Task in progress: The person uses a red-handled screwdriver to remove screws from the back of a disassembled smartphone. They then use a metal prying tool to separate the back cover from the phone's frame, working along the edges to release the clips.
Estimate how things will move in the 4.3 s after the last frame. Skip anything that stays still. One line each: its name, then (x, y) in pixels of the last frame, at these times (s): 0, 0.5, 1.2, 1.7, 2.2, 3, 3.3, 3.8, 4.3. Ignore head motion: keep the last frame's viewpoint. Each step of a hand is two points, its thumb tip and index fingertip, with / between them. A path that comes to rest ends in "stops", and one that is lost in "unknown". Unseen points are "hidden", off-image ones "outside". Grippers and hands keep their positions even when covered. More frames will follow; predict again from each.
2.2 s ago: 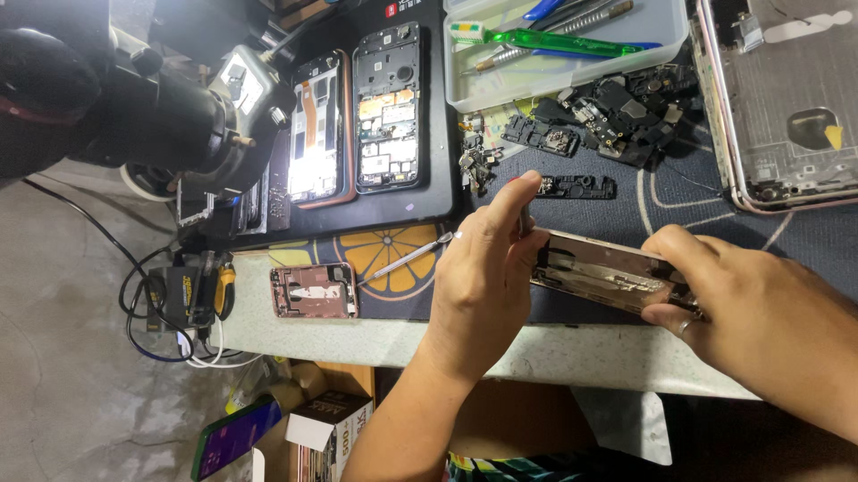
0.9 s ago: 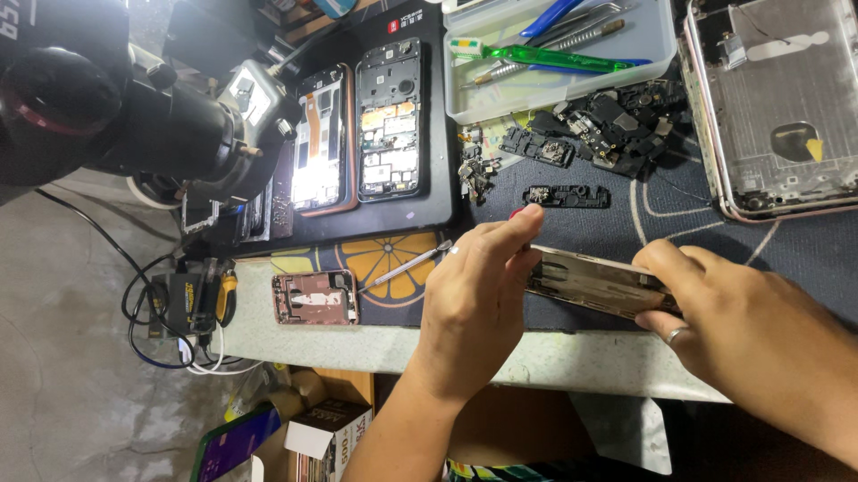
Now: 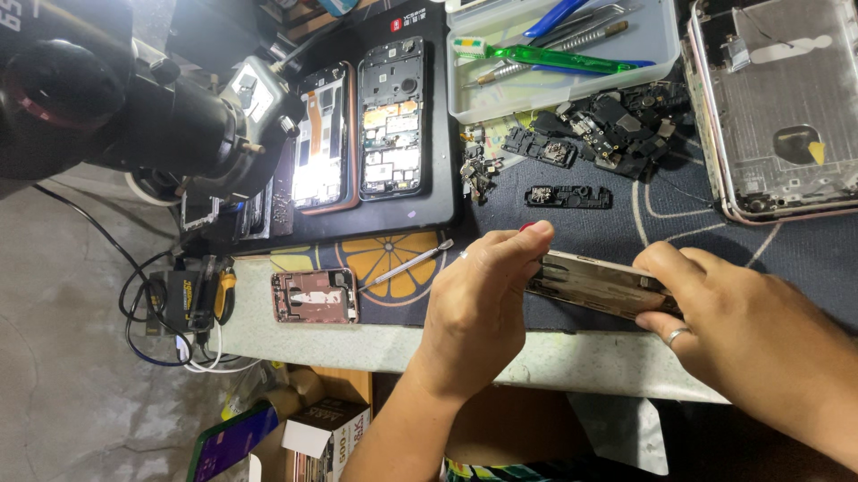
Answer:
rose-gold phone housing: (597, 284) (597, 287) (597, 287) (594, 289) (596, 287) (596, 286) (596, 287) (593, 285) (581, 292)
red-capped screwdriver: (528, 233) (523, 245) (516, 262) (511, 238) (520, 257) (514, 246) (506, 249) (469, 260) (489, 267)
left hand: (529, 259)/(540, 228) (536, 257)/(544, 232) (543, 255)/(531, 221) (539, 248)/(529, 218) (537, 256)/(537, 219) (527, 259)/(521, 218) (525, 255)/(509, 218) (461, 253)/(419, 221) (468, 261)/(424, 236)
right hand: (637, 322)/(650, 282) (637, 324)/(651, 287) (636, 323)/(650, 284) (637, 326)/(651, 287) (638, 324)/(652, 284) (636, 325)/(649, 283) (634, 323)/(649, 282) (634, 328)/(649, 273) (618, 324)/(618, 258)

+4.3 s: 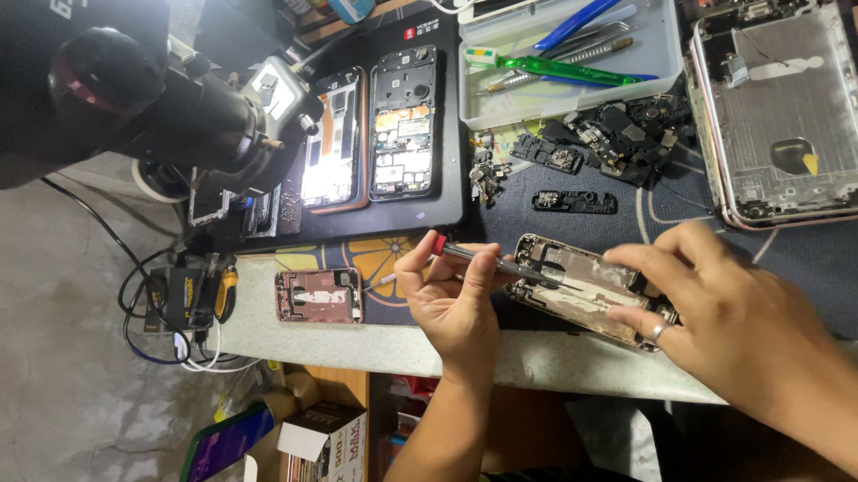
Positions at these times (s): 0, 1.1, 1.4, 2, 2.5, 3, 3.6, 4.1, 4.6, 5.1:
rose-gold phone housing: (590, 292) (569, 295) (569, 295) (569, 295) (578, 294) (586, 273) stops
red-capped screwdriver: (503, 265) (496, 291) (489, 292) (487, 283) (480, 274) (474, 284) (498, 254) (497, 247) (503, 237) (524, 217)
left hand: (483, 258)/(439, 234) (505, 296)/(447, 280) (495, 296)/(437, 279) (496, 287)/(439, 271) (486, 284)/(435, 270) (471, 289)/(422, 278) (513, 249)/(487, 233) (517, 248)/(496, 228) (521, 240)/(505, 214) (542, 232)/(537, 195)
right hand: (626, 323)/(625, 260) (545, 226)/(548, 211) (526, 211)/(530, 196) (584, 309)/(603, 248) (604, 338)/(642, 270) (610, 293)/(605, 237) (607, 285)/(607, 241) (607, 287)/(606, 242) (605, 290)/(605, 245) (615, 296)/(604, 248)

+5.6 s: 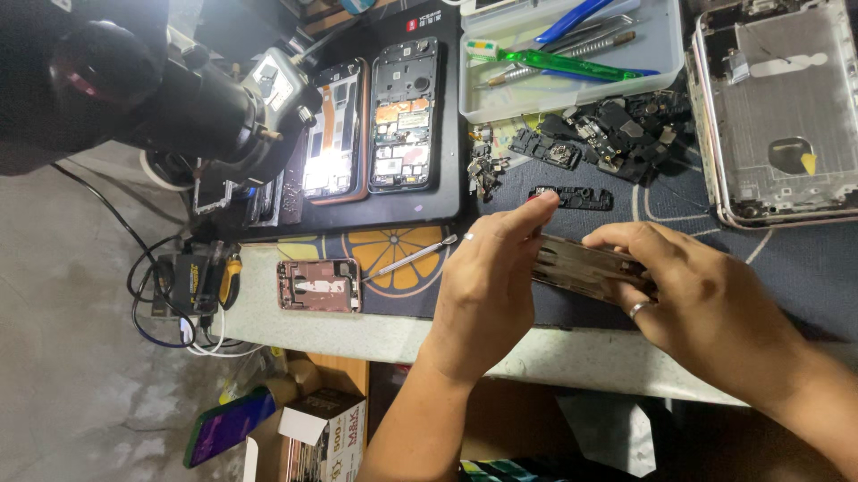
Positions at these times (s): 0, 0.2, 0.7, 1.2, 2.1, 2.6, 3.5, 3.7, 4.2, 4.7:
rose-gold phone housing: (585, 268) (581, 268) (579, 270) (581, 270) (578, 272) (582, 273) (582, 270) (581, 267) (565, 270) (566, 278)
red-capped screwdriver: (536, 214) hidden hidden hidden (516, 249) (508, 236) (495, 244) (482, 250) (488, 254) (466, 251)
left hand: (534, 239)/(546, 207) (533, 239)/(537, 205) (527, 243)/(530, 219) (530, 247)/(536, 220) (533, 248)/(533, 214) (517, 245)/(510, 212) (512, 255)/(487, 215) (490, 250)/(437, 217) (474, 255)/(427, 228) (451, 251)/(404, 235)
right hand: (609, 291)/(597, 237) (603, 288)/(595, 239) (602, 290)/(593, 241) (599, 293)/(595, 242) (609, 290)/(596, 246) (603, 293)/(598, 248) (598, 289)/(596, 238) (598, 286)/(603, 239) (583, 300)/(581, 243) (560, 232)/(566, 216)

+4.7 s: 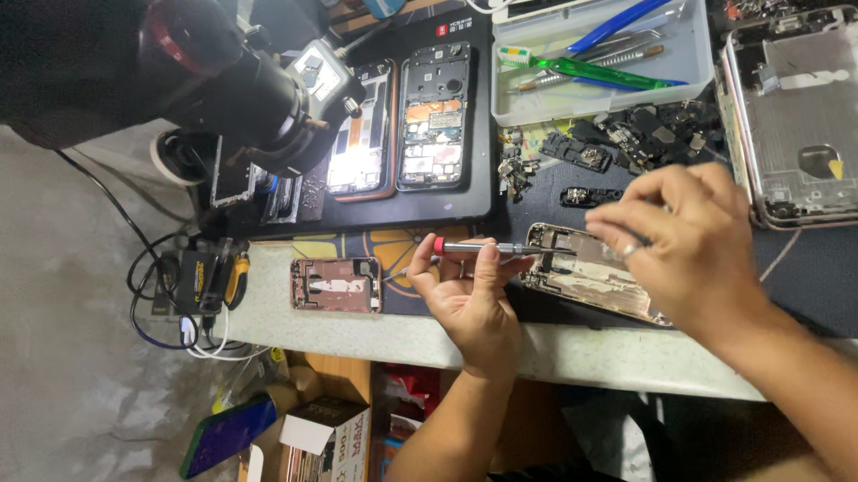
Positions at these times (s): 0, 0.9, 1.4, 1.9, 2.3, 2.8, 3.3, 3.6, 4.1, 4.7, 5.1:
red-capped screwdriver: (499, 249) (499, 249) (516, 274) (527, 258) (533, 245) (541, 243) (549, 242) (548, 242) (556, 246) (566, 243) (595, 221)
left hand: (486, 248)/(436, 233) (486, 250)/(438, 232) (515, 283)/(465, 268) (533, 269)/(506, 245) (540, 258)/(518, 230) (546, 256)/(524, 227) (557, 255)/(539, 222) (553, 253)/(537, 222) (563, 257)/(546, 229) (573, 253)/(563, 223) (594, 247)/(613, 203)
right hand: (593, 231)/(600, 216) (632, 332)/(636, 239) (622, 333)/(623, 264) (626, 305)/(620, 248) (627, 304)/(619, 251) (622, 304)/(621, 253) (621, 303)/(617, 251) (625, 302)/(620, 253) (629, 304)/(619, 253) (627, 303)/(618, 255) (639, 301)/(619, 250)

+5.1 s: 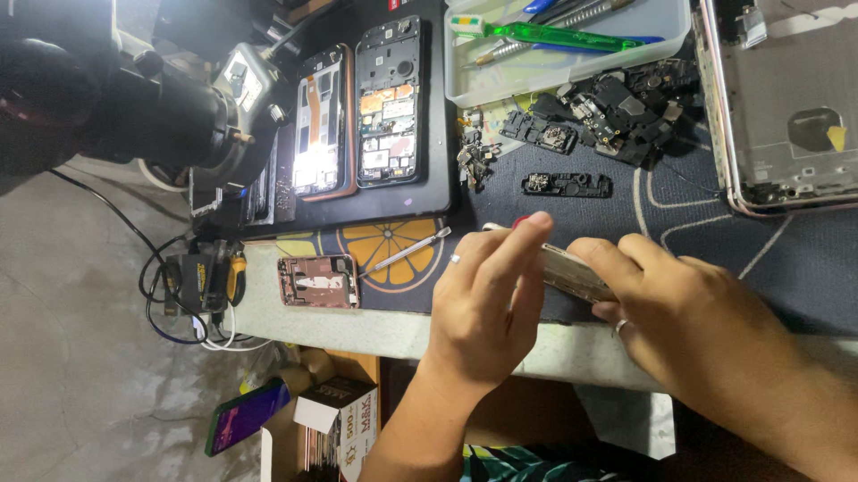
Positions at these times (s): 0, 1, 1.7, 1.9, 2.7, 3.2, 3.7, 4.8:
rose-gold phone housing: (563, 270) (562, 270) (558, 270) (563, 270) (567, 276) (571, 259) (580, 244) (589, 240)
red-capped screwdriver: (524, 234) (528, 235) (502, 252) (504, 254) (522, 256) (276, 447) (284, 463) (305, 462)
white cardboard mask box: (330, 426) (330, 426) (330, 426) (330, 426) (330, 426) (330, 426) (312, 446) (315, 439)
left hand: (532, 259)/(533, 218) (527, 249)/(534, 216) (521, 264)/(507, 241) (516, 270)/(497, 246) (523, 271)/(523, 240) (286, 424)/(275, 426) (297, 465)/(281, 459) (320, 459)/(300, 435)
right hand: (605, 307)/(582, 250) (602, 308)/(584, 251) (593, 321)/(568, 256) (595, 324)/(578, 260) (586, 317)/(580, 252) (595, 305)/(591, 246) (594, 296)/(589, 253) (617, 292)/(609, 254)

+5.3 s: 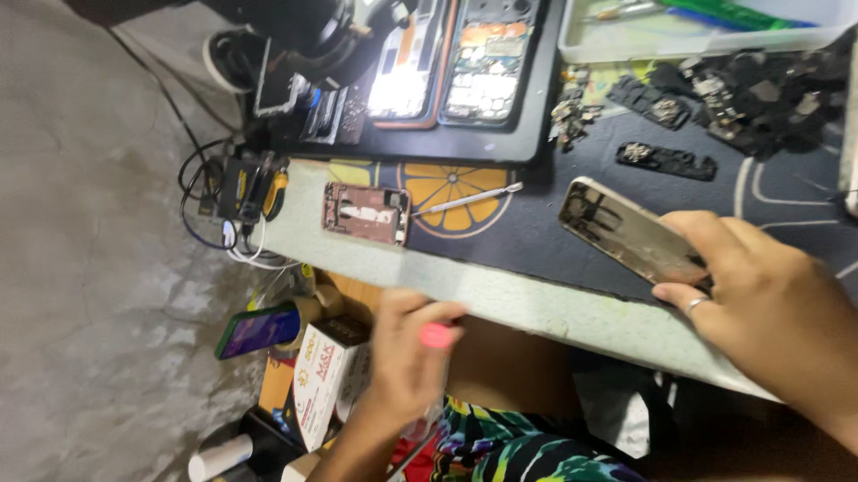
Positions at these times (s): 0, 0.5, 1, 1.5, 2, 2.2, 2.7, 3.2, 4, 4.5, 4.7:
red-capped screwdriver: (434, 340) (570, 233) (623, 214) (627, 209) (630, 203) (632, 201) hidden hidden hidden (603, 197) (555, 199)
left hand: (448, 333)/(451, 310) (589, 247)/(545, 204) (623, 225)/(618, 196) (635, 219)/(640, 188) (636, 220)/(646, 184) (641, 219)/(659, 179) (621, 219)/(637, 183) (637, 227)/(676, 190) (660, 216)/(679, 189) (618, 213)/(603, 176) (576, 210)/(534, 173)

